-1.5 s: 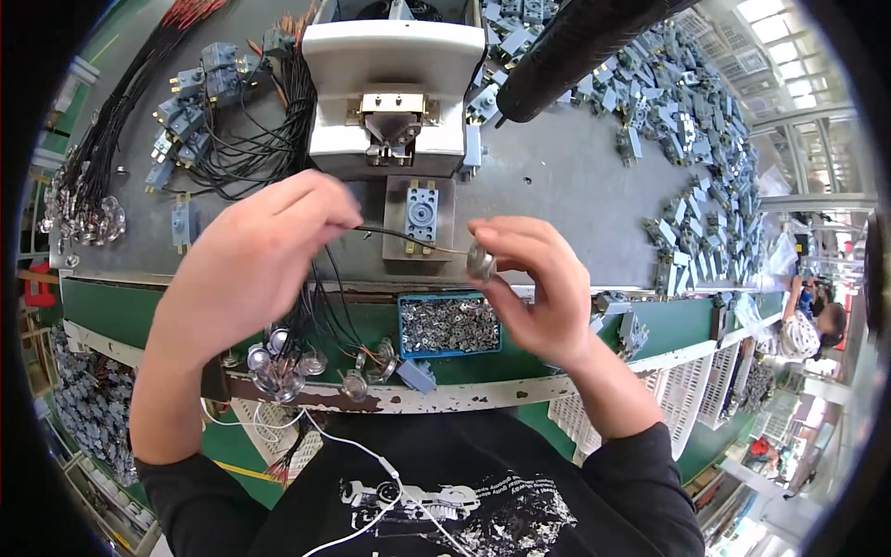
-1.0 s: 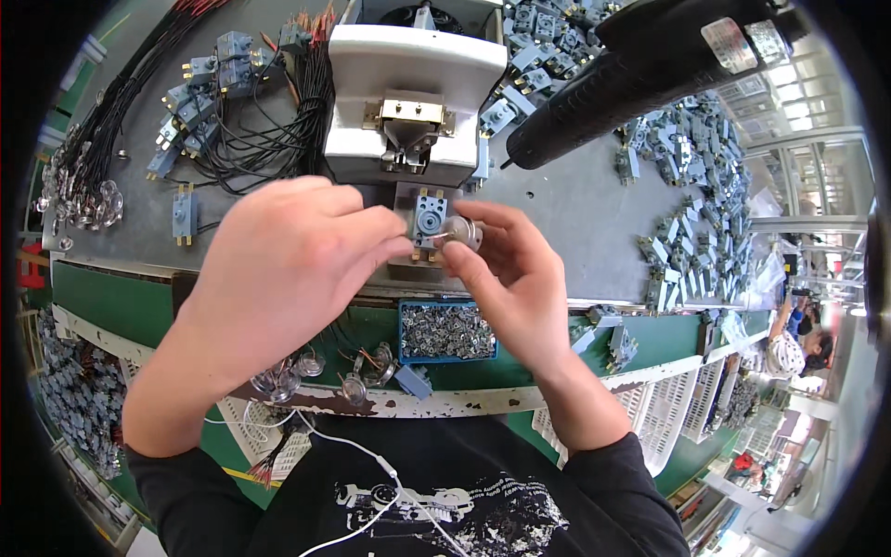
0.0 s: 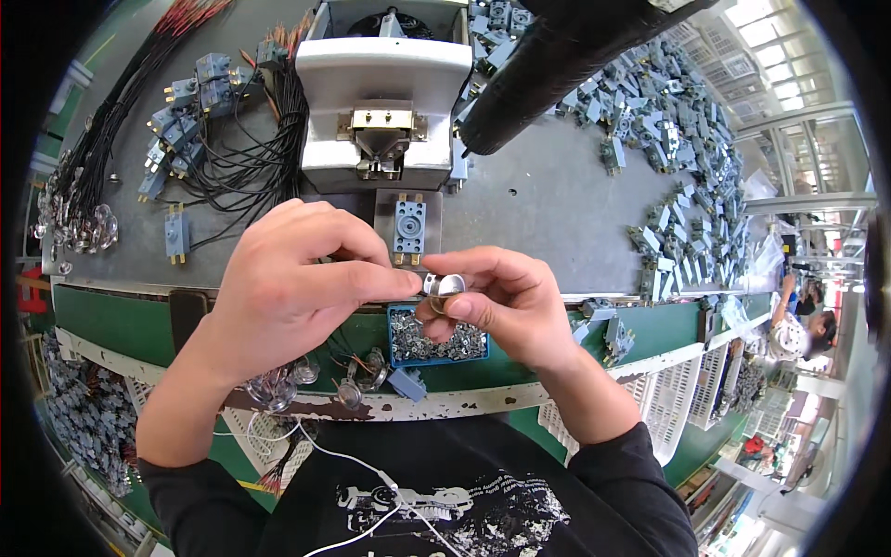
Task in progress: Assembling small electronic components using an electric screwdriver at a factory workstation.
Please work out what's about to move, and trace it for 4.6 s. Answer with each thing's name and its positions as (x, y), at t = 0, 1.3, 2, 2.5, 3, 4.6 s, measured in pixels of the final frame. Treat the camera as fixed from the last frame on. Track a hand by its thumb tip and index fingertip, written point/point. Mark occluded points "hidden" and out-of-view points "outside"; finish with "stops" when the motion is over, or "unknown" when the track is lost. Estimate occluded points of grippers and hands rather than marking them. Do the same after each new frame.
black electric screwdriver: (571, 49) (635, 79) outside (616, 62) outside (445, 129)
round metal capsule with black-sleeved lead: (447, 290) (408, 234) (415, 239) (417, 236) (422, 237) (417, 228)
left hand: (371, 285)/(403, 287) (397, 252)/(397, 234) (403, 257)/(399, 240) (402, 253)/(402, 233) (407, 254)/(405, 235) (398, 253)/(395, 228)
right hand: (446, 306)/(419, 261) (572, 40)/outside outside outside (347, 1)/outside (405, 91)/(458, 21)

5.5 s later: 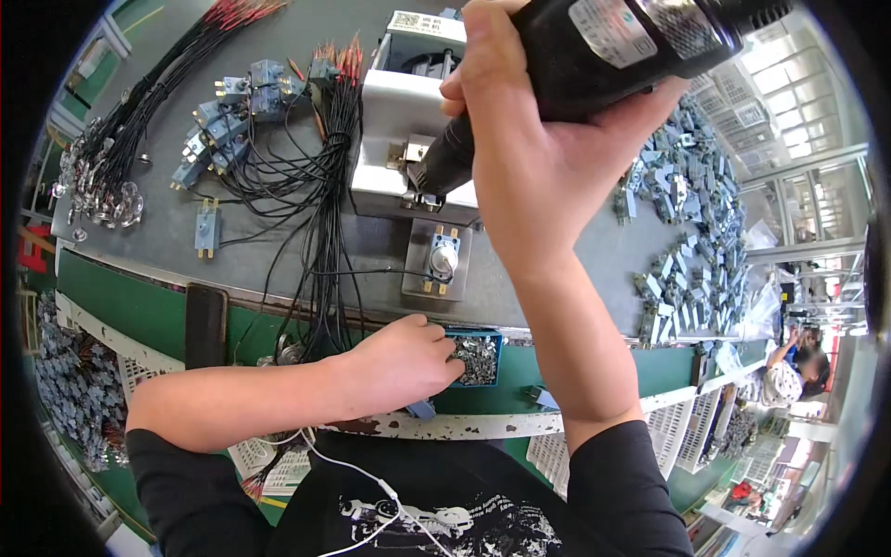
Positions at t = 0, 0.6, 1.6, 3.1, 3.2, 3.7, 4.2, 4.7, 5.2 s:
black electric screwdriver: (571, 67) (656, 156) (653, 229) (647, 205) (625, 201) (604, 212) (628, 157) (576, 116) (576, 116)
blue-grey switch housing: (443, 260) (443, 260) (443, 260) (443, 260) (443, 260) (443, 260) (437, 272) (224, 42) hidden
round metal capsule with black-sleeved lead: (443, 259) (443, 259) (443, 259) (443, 259) (443, 259) (443, 259) (431, 275) hidden hidden
blue-grey switch housing: hidden hidden hidden hidden hidden hidden hidden (648, 293) (421, 244)
left hand: (424, 379)/(434, 371) (424, 348)/(438, 342) (433, 286)/(435, 256) (438, 285)/(446, 248) (439, 283)/(445, 245) (435, 284)/(440, 247) (429, 309)/(450, 273) (248, 108)/(239, 79) (349, 338)/(364, 319)
right hand: (447, 26)/outside (577, 100)/(576, 79) (570, 185)/(610, 110) (589, 178)/(716, 82) (538, 183)/(701, 79) (456, 197)/(676, 69) (613, 163)/(676, 96) (642, 292)/(654, 269) (448, 282)/(423, 255)

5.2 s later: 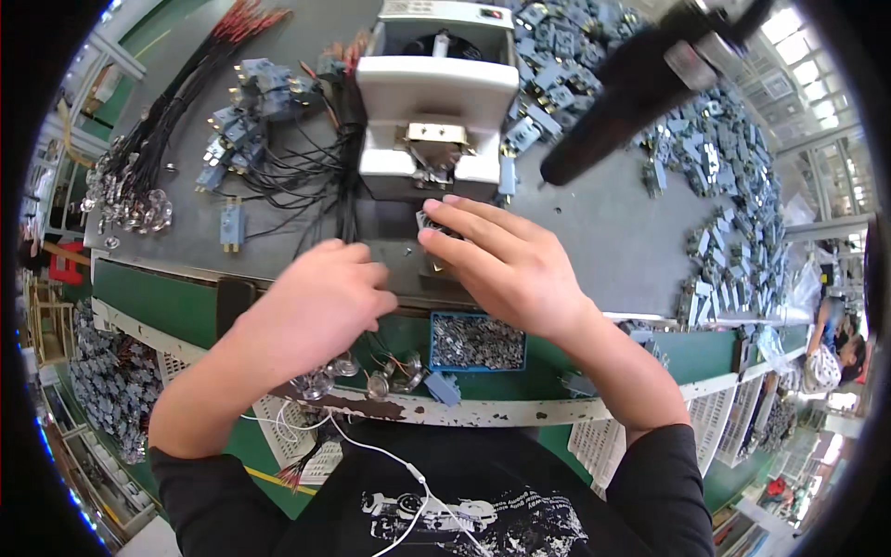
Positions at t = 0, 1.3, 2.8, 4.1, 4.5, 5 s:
black electric screwdriver: (640, 86) (640, 86) (640, 86) (640, 86) (661, 109) (554, 31)
blue-grey switch housing: (433, 227) (456, 240) stops
round metal capsule with black-sleeved lead: hidden (519, 275) (479, 312) (462, 242) (456, 241) (448, 244)
left hand: (371, 325)/(386, 305) (413, 281)/(430, 258) (418, 305)/(428, 298) (438, 261)/(443, 240) (437, 257)/(442, 241) (443, 262)/(448, 246)
right hand: (465, 265)/(434, 238) (502, 282)/(504, 230) (477, 339)/(458, 296) (713, 71)/(741, 25) outside (431, 31)/outside

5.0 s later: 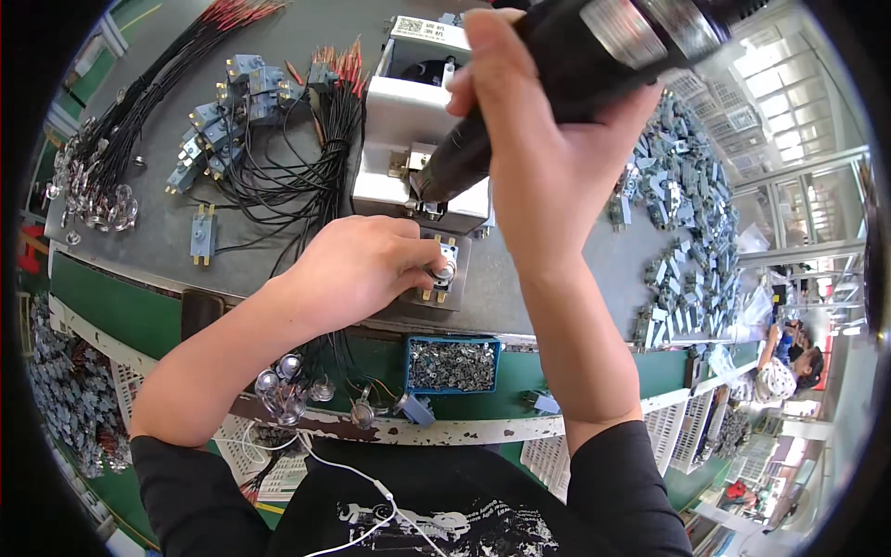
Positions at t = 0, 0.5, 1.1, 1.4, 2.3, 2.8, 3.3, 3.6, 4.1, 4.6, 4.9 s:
black electric screwdriver: (564, 72) (600, 105) (608, 142) (592, 144) (620, 183) (608, 116) (544, 70) (666, 165) (662, 264) (640, 265) (642, 276)
left hand: (424, 285)/(429, 269) (426, 286)/(431, 269) (420, 283)/(425, 265) (421, 284)/(424, 268) (430, 316)/(438, 299) (426, 381)/(438, 370) (439, 390)/(442, 384) (435, 339)/(441, 332) (432, 289)/(433, 266) stops
right hand: (473, 62)/(540, 32) (469, 88)/(505, 53) (523, 123)/(525, 106) (494, 128)/(529, 101) (478, 175)/(507, 147) (524, 90)/(571, 65) (463, 45)/(573, 11) (618, 138)/(603, 111) (639, 225)/(696, 159) (596, 241)/(745, 183) (652, 278)/(774, 204)

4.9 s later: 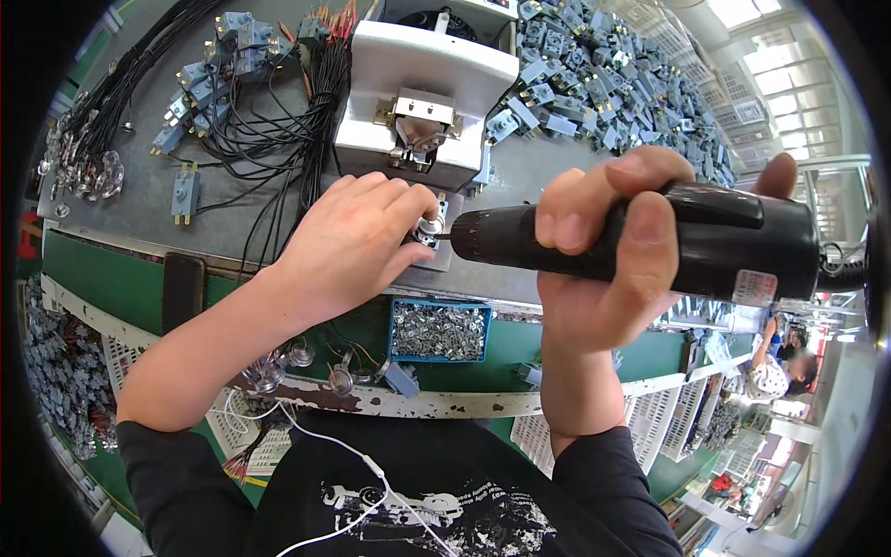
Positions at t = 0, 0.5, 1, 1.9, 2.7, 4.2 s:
black electric screwdriver: (647, 240) (657, 244) (661, 220) (592, 148) (653, 140) (653, 140)
blue-grey switch housing: (430, 227) (430, 227) (430, 227) (430, 227) outside hidden
blue-grey switch housing: hidden hidden hidden hidden (623, 174) (430, 222)
left hand: (422, 254)/(424, 218) (433, 250)/(422, 234) (419, 254)/(428, 215) (421, 251)/(429, 209) (183, 6)/outside (380, 272)/(404, 256)
right hand: (665, 226)/(794, 165) (693, 232)/(810, 165) (630, 174)/(774, 123) (499, 125)/(632, 27) (621, 167)/(638, 160) (425, 360)/(416, 284)

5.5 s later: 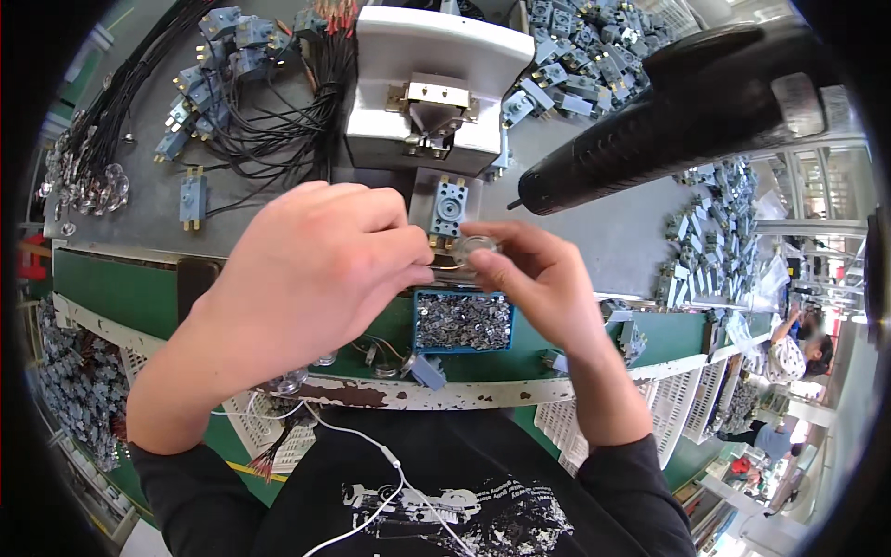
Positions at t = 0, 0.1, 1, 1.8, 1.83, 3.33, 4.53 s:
black electric screwdriver: (682, 118) (682, 118) (682, 118) (682, 118) (682, 118) (707, 108) (641, 65)
round metal capsule with black-sleeved lead: (475, 252) (483, 257) (475, 282) (484, 290) (481, 289) (448, 214) (449, 217)
left hand: (411, 280)/(409, 260) (412, 288)/(410, 268) (417, 288)/(418, 277) (401, 282)/(424, 280) (403, 282)/(427, 281) (427, 231)/(434, 212) (431, 237)/(434, 213)
right hand: (471, 257)/(463, 228) (473, 258)/(464, 230) (496, 239)/(466, 235) (479, 308)/(454, 266) (478, 305)/(453, 264) (648, 26)/(698, 0) (531, 26)/(535, 11)

